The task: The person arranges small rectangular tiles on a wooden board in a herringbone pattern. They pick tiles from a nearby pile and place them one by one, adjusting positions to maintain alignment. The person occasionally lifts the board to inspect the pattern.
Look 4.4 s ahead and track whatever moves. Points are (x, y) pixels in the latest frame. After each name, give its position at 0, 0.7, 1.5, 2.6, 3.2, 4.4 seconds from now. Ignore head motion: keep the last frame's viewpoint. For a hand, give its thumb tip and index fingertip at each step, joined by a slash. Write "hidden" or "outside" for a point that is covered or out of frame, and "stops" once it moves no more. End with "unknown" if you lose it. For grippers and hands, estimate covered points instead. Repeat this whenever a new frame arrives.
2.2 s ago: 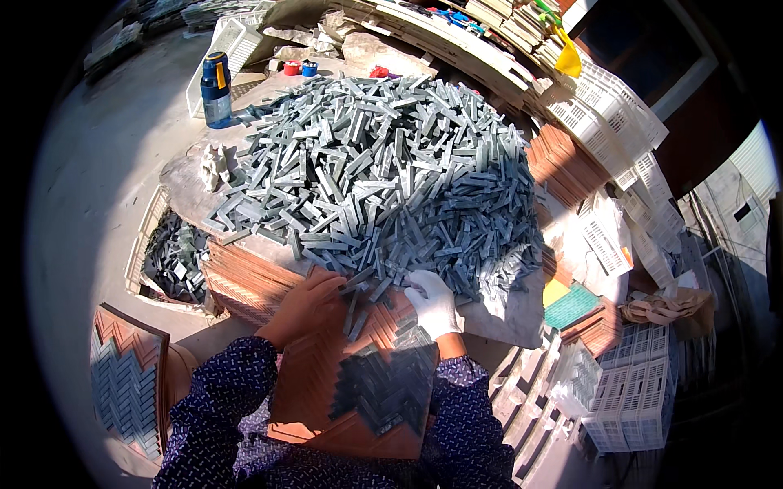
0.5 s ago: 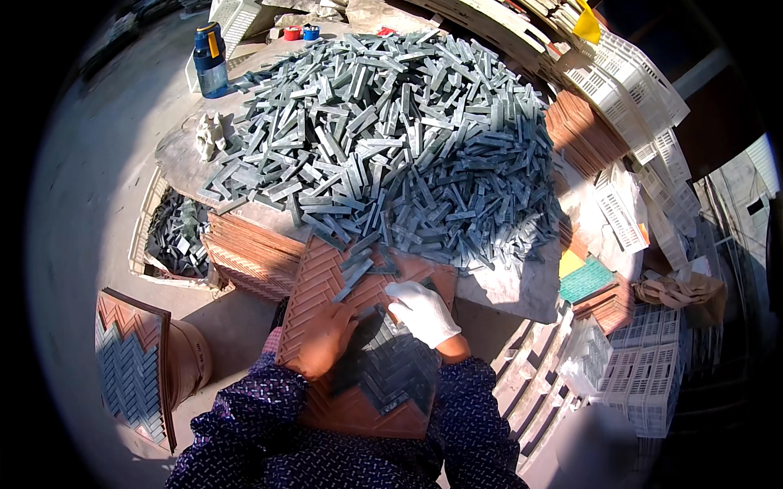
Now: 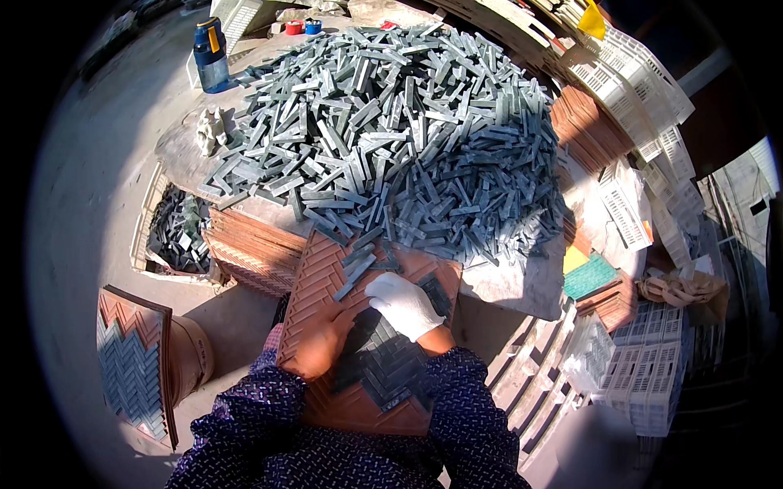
gray rectangular tile: (361, 268) (361, 268) (361, 268) (359, 279) (355, 286) hidden
gray rectangular tile: (344, 291) (352, 286) (360, 301) hidden hidden hidden
left hand: (350, 326)/(357, 312) (349, 301)/(346, 285) (347, 313)/(348, 298) (350, 314)/(357, 302) (357, 296)/(358, 279) (377, 258)/(384, 251)
right hand: (378, 298)/(376, 291) (393, 297)/(402, 294) (384, 287)/(383, 280) (380, 289)/(376, 283) (378, 283)/(370, 274) (439, 376)/(443, 372)

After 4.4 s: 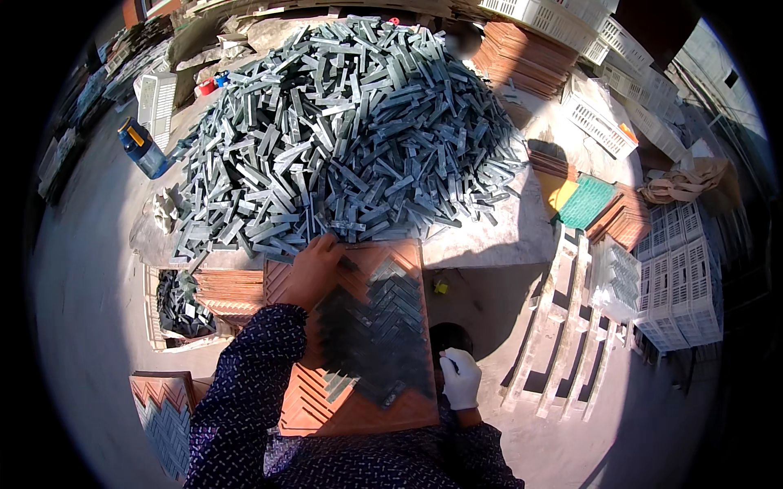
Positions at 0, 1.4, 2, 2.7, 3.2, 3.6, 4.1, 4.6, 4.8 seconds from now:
left hand: (337, 265)/(341, 256) (315, 277)/(310, 265) (345, 278)/(360, 279) (320, 260)/(320, 254) (362, 293)/(363, 277) (317, 272)/(318, 262) (319, 295)/(312, 290) (318, 294)/(318, 290) (320, 292)/(320, 287)

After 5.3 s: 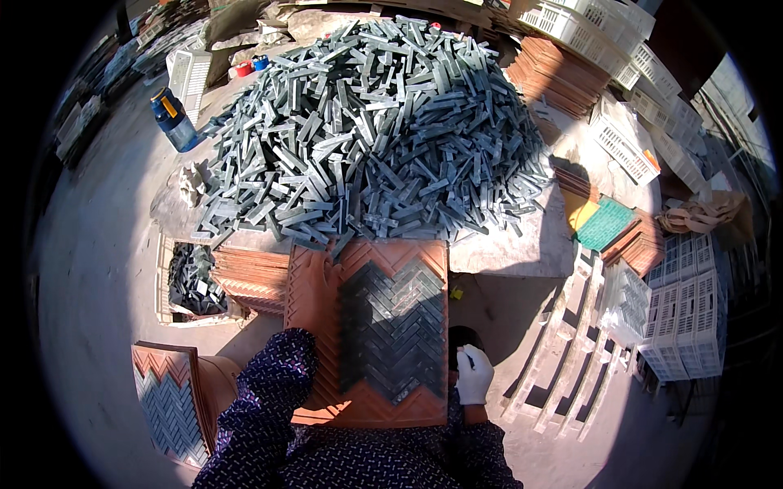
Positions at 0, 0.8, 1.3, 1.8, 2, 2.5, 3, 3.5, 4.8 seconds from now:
gray rectangular tile: (469, 359) (468, 360) (468, 359) (468, 360) (473, 360) (481, 358) (402, 331) hidden hidden
gray rectangular tile: hidden (334, 250) (334, 250) (330, 259) (320, 319) (314, 371) (299, 325) (319, 291) (349, 347)
left hand: (337, 266)/(332, 260) (340, 279)/(337, 270) (345, 272)/(340, 268) (333, 272)/(320, 262) (313, 333)/(308, 317) (303, 380)/(305, 367) (298, 340)/(292, 329) (319, 306)/(314, 291) (334, 361)/(336, 349)
right hand: (461, 353)/(463, 348) (460, 353)/(462, 349) (461, 354)/(463, 348) (462, 354)/(464, 349) (462, 353)/(465, 349) (472, 349)/(472, 344) (391, 328)/(388, 319) (327, 251)/(332, 243) (358, 353)/(364, 333)

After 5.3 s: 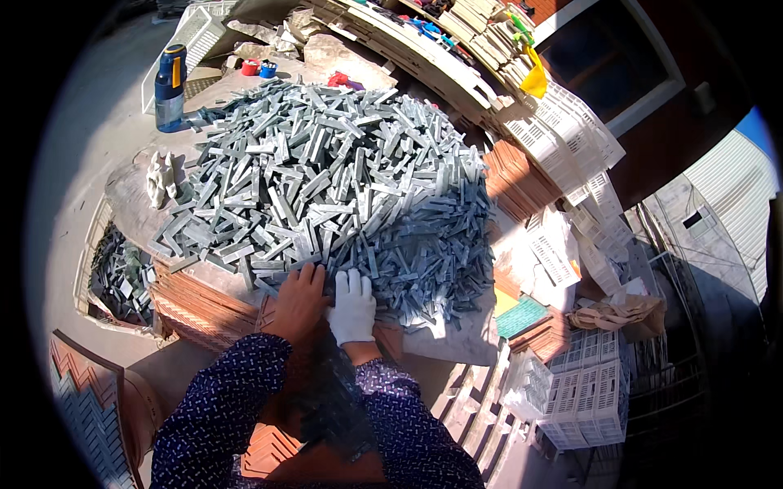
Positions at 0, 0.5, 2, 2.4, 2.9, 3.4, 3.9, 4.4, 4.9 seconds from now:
gray rectangular tile: hidden hidden (282, 406) (272, 407) (254, 427) (260, 430) (261, 442) (259, 443) (263, 435)
gray rectangular tile: hidden hidden (328, 398) (331, 399) (319, 420) (279, 425) (280, 436) stops
left hand: (330, 302)/(326, 272) (302, 289)/(298, 263) (274, 408)/(265, 399) (275, 416)/(267, 398) (253, 439)/(245, 423) (252, 443)/(246, 431) (257, 454)/(247, 444) (255, 454)/(245, 444) (258, 447)/(251, 439)
right hand: (337, 306)/(349, 275) (324, 290)/(330, 271) (342, 417)/(355, 392) (335, 414)/(341, 399) (324, 430)/(321, 417) (281, 431)/(277, 415) (281, 433)/(277, 424) (288, 438)/(282, 421) (316, 436)/(315, 423)

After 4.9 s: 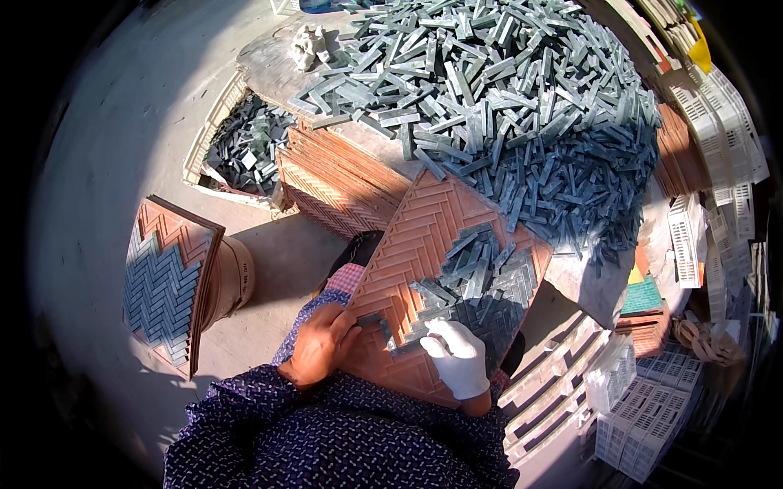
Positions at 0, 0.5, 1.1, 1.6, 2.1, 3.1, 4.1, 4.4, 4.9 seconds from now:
gray rectangular tile: hidden hidden hidden (430, 294) (391, 317) hidden hidden hidden hidden
gray rectangular tile: hidden hidden hidden hidden hidden (470, 276) (399, 300) (399, 306) hidden
left hand: (355, 332)/(352, 322) (360, 320)/(364, 310) (372, 310)/(380, 283) (363, 316)/(371, 292) (358, 316)/(367, 300) (414, 303)/(416, 285) (357, 308)/(358, 294) (355, 307)/(360, 293) (356, 307)/(369, 293)
right hand: (426, 338)/(432, 323) (437, 307)/(444, 294) (389, 327)/(404, 310) (433, 312)/(440, 296) (396, 331)/(401, 313) (461, 296)/(479, 283) (407, 312)/(406, 283) (404, 312)/(403, 294) (440, 313)/(448, 293)

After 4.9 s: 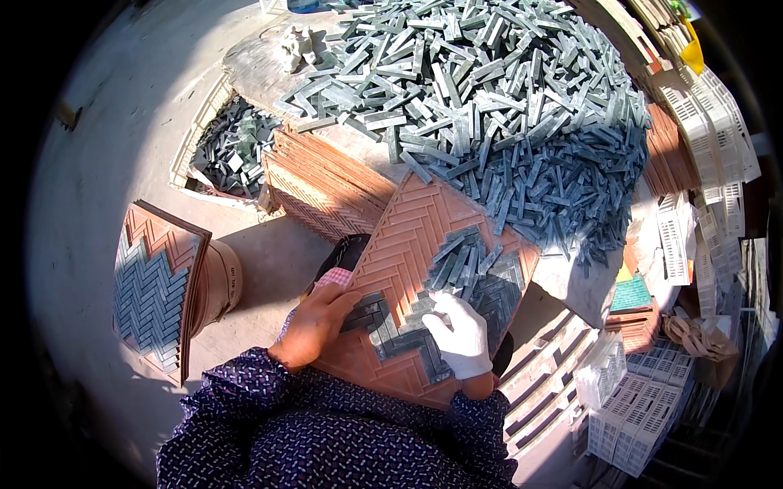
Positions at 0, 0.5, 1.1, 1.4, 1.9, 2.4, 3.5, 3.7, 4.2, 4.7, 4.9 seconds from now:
gray rectangular tile: hidden hidden (400, 275) (352, 292) (367, 289) (377, 285) hidden hidden hidden hidden hidden
gray rectangular tile: hidden hidden (460, 302) (397, 291) (393, 300) (393, 297) hidden hidden hidden hidden hidden
gray rectangular tile: hidden hidden hidden hidden hidden hidden (441, 249) (387, 260) (375, 276) stops
gray rectangular tile: hidden hidden hidden hidden hidden hidden (466, 284) (445, 301) (401, 283) stops
left hand: (344, 312)/(356, 298) (427, 296)/(423, 280) (389, 287)/(391, 268) (339, 303)/(341, 287) (353, 302)/(355, 289) (366, 296)/(373, 283) (426, 258)/(427, 244) (375, 261)/(378, 253) (361, 274)/(362, 269) (356, 287)/(361, 271) (354, 288)/(360, 272)
right hand: (428, 317)/(436, 296) (472, 313)/(488, 305) (450, 319)/(468, 288) (394, 302)/(403, 277) (388, 320)/(396, 289) (430, 313)/(441, 291) (461, 299)/(477, 280) (440, 310)/(451, 291) (403, 291)/(408, 278) (401, 294)/(401, 274) (400, 297)/(403, 274)

